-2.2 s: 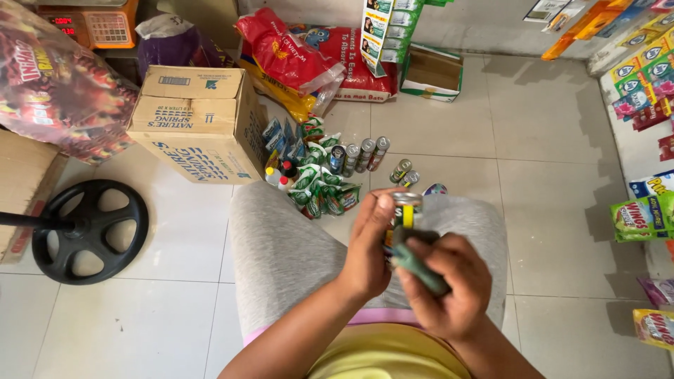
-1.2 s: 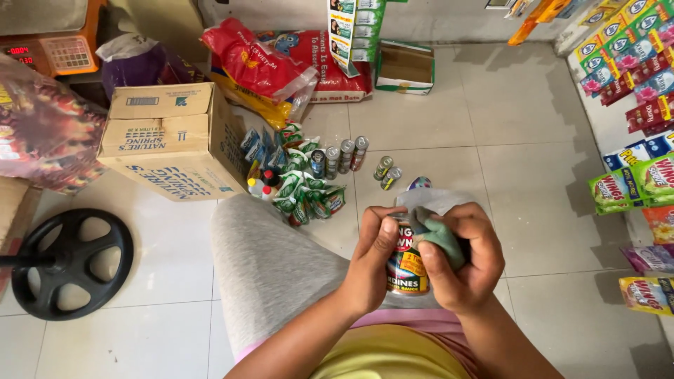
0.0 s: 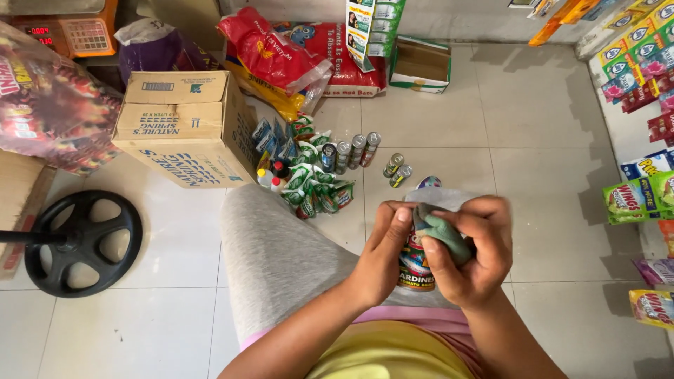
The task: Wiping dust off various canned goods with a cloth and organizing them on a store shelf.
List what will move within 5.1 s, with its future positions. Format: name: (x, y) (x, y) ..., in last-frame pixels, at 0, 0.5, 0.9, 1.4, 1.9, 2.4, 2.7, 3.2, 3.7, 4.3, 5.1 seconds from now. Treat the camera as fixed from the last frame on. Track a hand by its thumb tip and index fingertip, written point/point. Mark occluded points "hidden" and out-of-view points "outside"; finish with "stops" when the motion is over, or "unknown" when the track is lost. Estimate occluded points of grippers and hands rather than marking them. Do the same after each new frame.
green Young's Town sardine can: (416, 253) (387, 215) (400, 242) (411, 245) (415, 241) (405, 223) (418, 246) (420, 243) (418, 235) (423, 245) (424, 233)
green and blue cloth: (442, 234) (403, 269) (431, 234) (443, 219) (447, 215) (423, 253) (456, 237) (452, 230) (446, 234) (453, 225) (438, 251)
left hand: (397, 212)/(416, 212) (362, 188)/(383, 181) (383, 201)/(402, 203) (398, 205)/(421, 208) (399, 208)/(419, 189) (395, 203)/(402, 176) (418, 224)/(419, 191) (402, 210)/(427, 200) (403, 205)/(428, 207) (404, 213)/(419, 214) (406, 209)/(419, 209)
right hand: (422, 241)/(439, 220) (391, 274)/(401, 256) (412, 243)/(424, 221) (422, 230)/(436, 221) (430, 224)/(444, 212) (410, 258)/(420, 242) (437, 242)/(457, 235) (433, 234)/(449, 226) (427, 237)/(439, 224) (432, 231)/(448, 220) (425, 252)/(443, 243)

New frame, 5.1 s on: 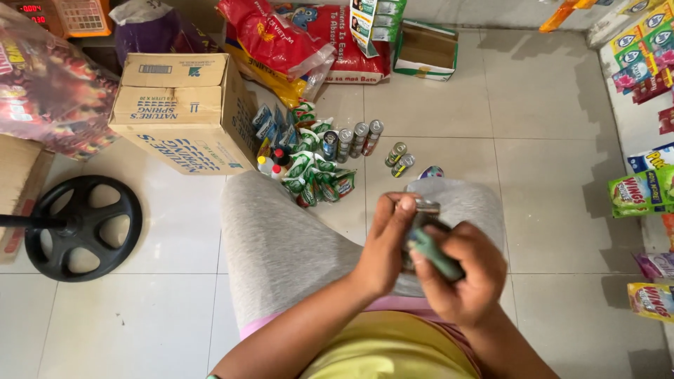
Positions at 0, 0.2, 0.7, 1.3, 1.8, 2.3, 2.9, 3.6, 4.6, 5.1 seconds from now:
green Young's Town sardine can: (421, 228) (415, 224) (425, 250) (398, 230) (398, 229) (399, 225) (404, 229) (401, 235) (395, 237) (362, 153)
green and blue cloth: (435, 248) (426, 252) (525, 213) (446, 237) (440, 249) (437, 252) (448, 241) (432, 239) (426, 239) (492, 175)
left hand: (403, 204)/(417, 203) (393, 198)/(411, 197) (449, 281)/(439, 220) (412, 238)/(404, 201) (413, 244)/(405, 203) (413, 237)/(406, 201) (418, 243)/(411, 203) (417, 242)/(410, 204) (412, 251)/(403, 206) (379, 150)/(375, 129)
right hand: (422, 248)/(440, 240) (411, 253)/(426, 241) (527, 219)/(532, 195) (426, 233)/(433, 210) (424, 247)/(430, 226) (420, 247)/(429, 230) (431, 238)/(438, 220) (415, 233)/(423, 215) (412, 231)/(419, 213) (485, 171)/(493, 157)

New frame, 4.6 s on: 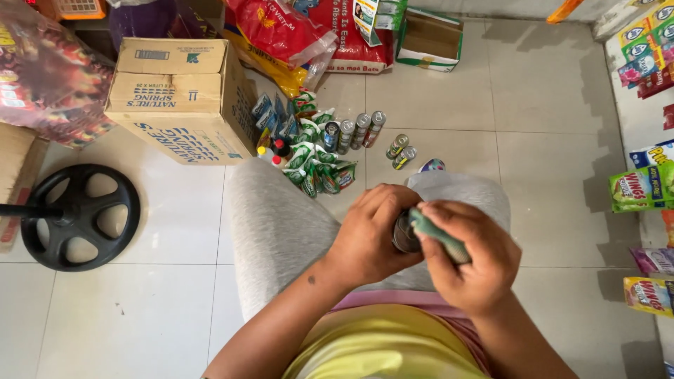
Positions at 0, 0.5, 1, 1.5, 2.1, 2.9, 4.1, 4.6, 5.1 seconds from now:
green Young's Town sardine can: (405, 232) (378, 114) outside outside hidden hidden hidden hidden hidden
green and blue cloth: (439, 235) (507, 169) (598, 94) outside outside outside outside outside outside
left hand: (422, 245)/(415, 201) (389, 143)/(385, 121) outside/(566, 18) outside outside unknown
right hand: (424, 226)/(433, 209) (499, 165)/(507, 150) (556, 88)/(581, 94) outside outside unknown

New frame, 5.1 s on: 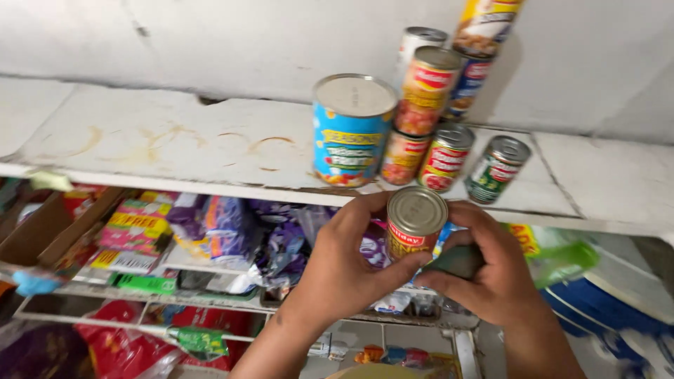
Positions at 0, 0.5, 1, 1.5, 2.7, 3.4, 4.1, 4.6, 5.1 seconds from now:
green Young's Town sardine can: (496, 169) (496, 169) (499, 138) (497, 152) (504, 145) (523, 151) stops
green and blue cloth: (459, 265) (574, 217) (563, 174) (528, 155) (557, 120) (519, 167) (550, 128) (516, 130) (513, 132)
Holiday corned beef can: (415, 224) (540, 178) (560, 107) (510, 98) (541, 61) (469, 133) (530, 81) (473, 100) (467, 109)
left hand: (422, 257)/(394, 192) (542, 213)/(525, 145) (480, 174)/(478, 142) (480, 181)/(482, 138) (481, 183)/(465, 172) (476, 200)/(480, 184) (479, 202)/(481, 186) (443, 183)/(448, 163) (447, 190)/(451, 171)
right hand: (426, 277)/(442, 212) (528, 225)/(536, 181) (554, 137)/(559, 105) (513, 126)/(516, 93) (551, 82)/(547, 60) (488, 152)/(473, 127) (522, 118)/(524, 86) (475, 125)/(482, 97) (467, 138)/(478, 105)

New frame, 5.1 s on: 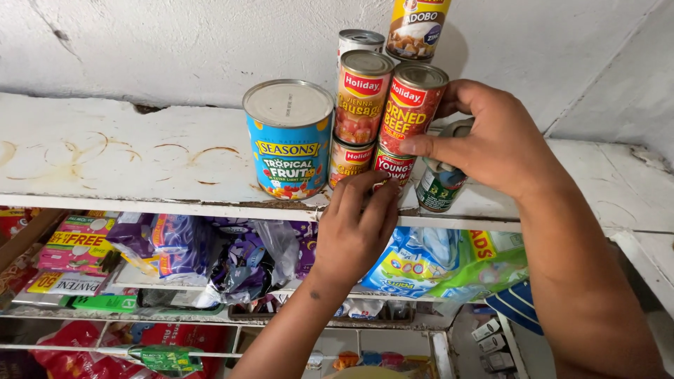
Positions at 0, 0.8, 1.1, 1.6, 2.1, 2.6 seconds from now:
green Young's Town sardine can: (441, 184) (438, 164) (438, 164) (430, 133) (420, 132) (415, 129)
green and blue cloth: (457, 137) (471, 192) (470, 194) (454, 165) (446, 164) (448, 155)
Holiday corned beef can: (411, 109) (390, 92) stops
left hand: (392, 201)/(392, 182) (410, 213)/(415, 195) (409, 213)/(413, 199) (404, 214)/(408, 199) (399, 214)/(404, 197) (394, 209)/(401, 192)
right hand: (408, 144)/(420, 105) (437, 194)/(438, 166) (438, 194)/(435, 168) (428, 156)/(439, 130) (420, 158)/(428, 137) (422, 151)/(424, 128)

